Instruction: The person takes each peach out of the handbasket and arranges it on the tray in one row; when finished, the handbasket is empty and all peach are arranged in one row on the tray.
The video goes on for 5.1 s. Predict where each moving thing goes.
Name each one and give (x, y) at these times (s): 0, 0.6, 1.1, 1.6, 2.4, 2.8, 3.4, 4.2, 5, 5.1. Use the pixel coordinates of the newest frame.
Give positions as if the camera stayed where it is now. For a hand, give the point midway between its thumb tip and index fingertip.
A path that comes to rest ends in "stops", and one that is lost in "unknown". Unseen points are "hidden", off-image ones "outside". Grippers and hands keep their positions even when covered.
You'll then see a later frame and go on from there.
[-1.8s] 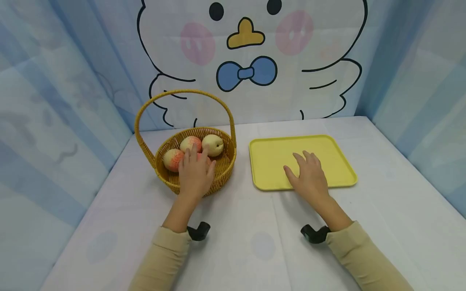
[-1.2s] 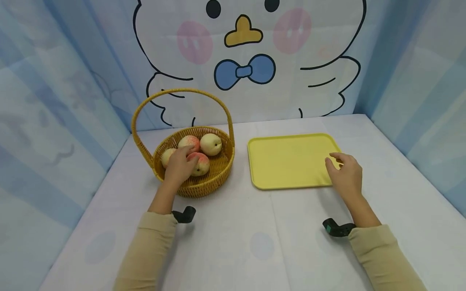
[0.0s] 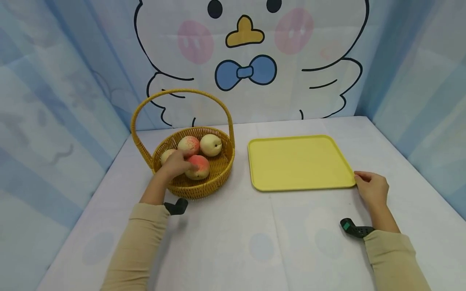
pink-red peach: (198, 167) (198, 169) (205, 157) (240, 148) (270, 163) (272, 165) (273, 167) (279, 165) (295, 160) (298, 159)
left hand: (198, 159) (200, 162) (206, 152) (241, 147) (271, 161) (274, 163) (275, 168) (275, 165) (291, 160) (294, 159)

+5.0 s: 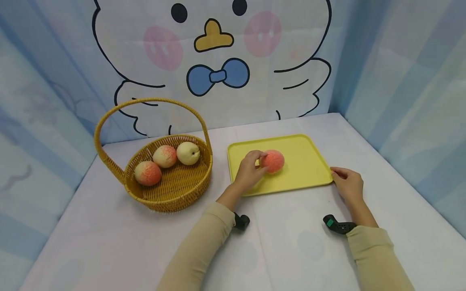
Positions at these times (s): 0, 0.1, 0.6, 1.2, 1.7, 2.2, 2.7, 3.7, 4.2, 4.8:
pink-red peach: (272, 162) (275, 161) (282, 158) (290, 155) (297, 152) (300, 151) (304, 151) (311, 150) stops
left hand: (269, 162) (271, 161) (278, 158) (286, 154) (293, 150) (295, 149) (299, 149) (300, 151) (275, 141) (248, 130)

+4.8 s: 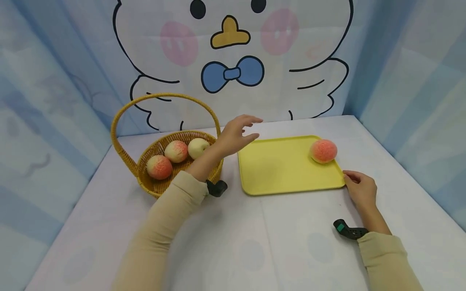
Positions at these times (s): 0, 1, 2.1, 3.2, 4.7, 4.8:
pale yellow peach with pink blush: (199, 149) (199, 149) (202, 151) (206, 155) (205, 145) (208, 145)
left hand: (262, 129) (213, 132) (206, 143) (209, 148) (208, 141) (211, 141)

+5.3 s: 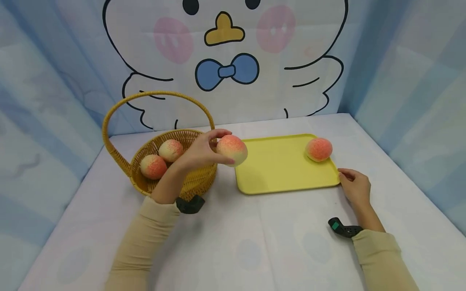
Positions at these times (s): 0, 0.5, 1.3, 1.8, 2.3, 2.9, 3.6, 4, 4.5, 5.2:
pale yellow peach with pink blush: (232, 150) (255, 160) (256, 166) (256, 170) (257, 172) (258, 174) (265, 171) (270, 168) (279, 165) (291, 157)
left hand: (235, 147) (258, 157) (261, 165) (261, 168) (262, 171) (259, 170) (266, 168) (271, 166) (280, 161) (292, 153)

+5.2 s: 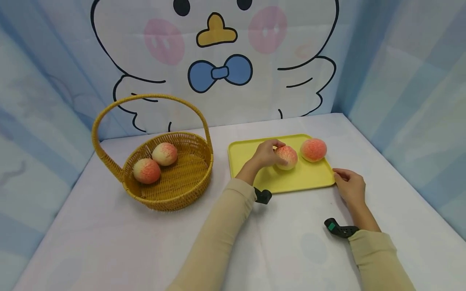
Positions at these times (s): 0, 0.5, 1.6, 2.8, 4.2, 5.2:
left hand: (287, 154) (290, 151) (291, 149) (243, 131) (179, 149) (174, 150)

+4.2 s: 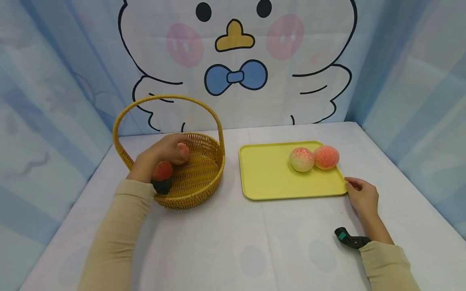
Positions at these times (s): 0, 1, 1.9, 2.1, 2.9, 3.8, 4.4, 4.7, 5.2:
pink and yellow peach: (179, 153) (179, 153) (181, 152) (185, 150) (193, 145) (235, 159) (256, 168) (261, 175) (260, 180)
left hand: (192, 149) (187, 150) (190, 149) (193, 147) (199, 146) (240, 160) (260, 167) (264, 173) (263, 177)

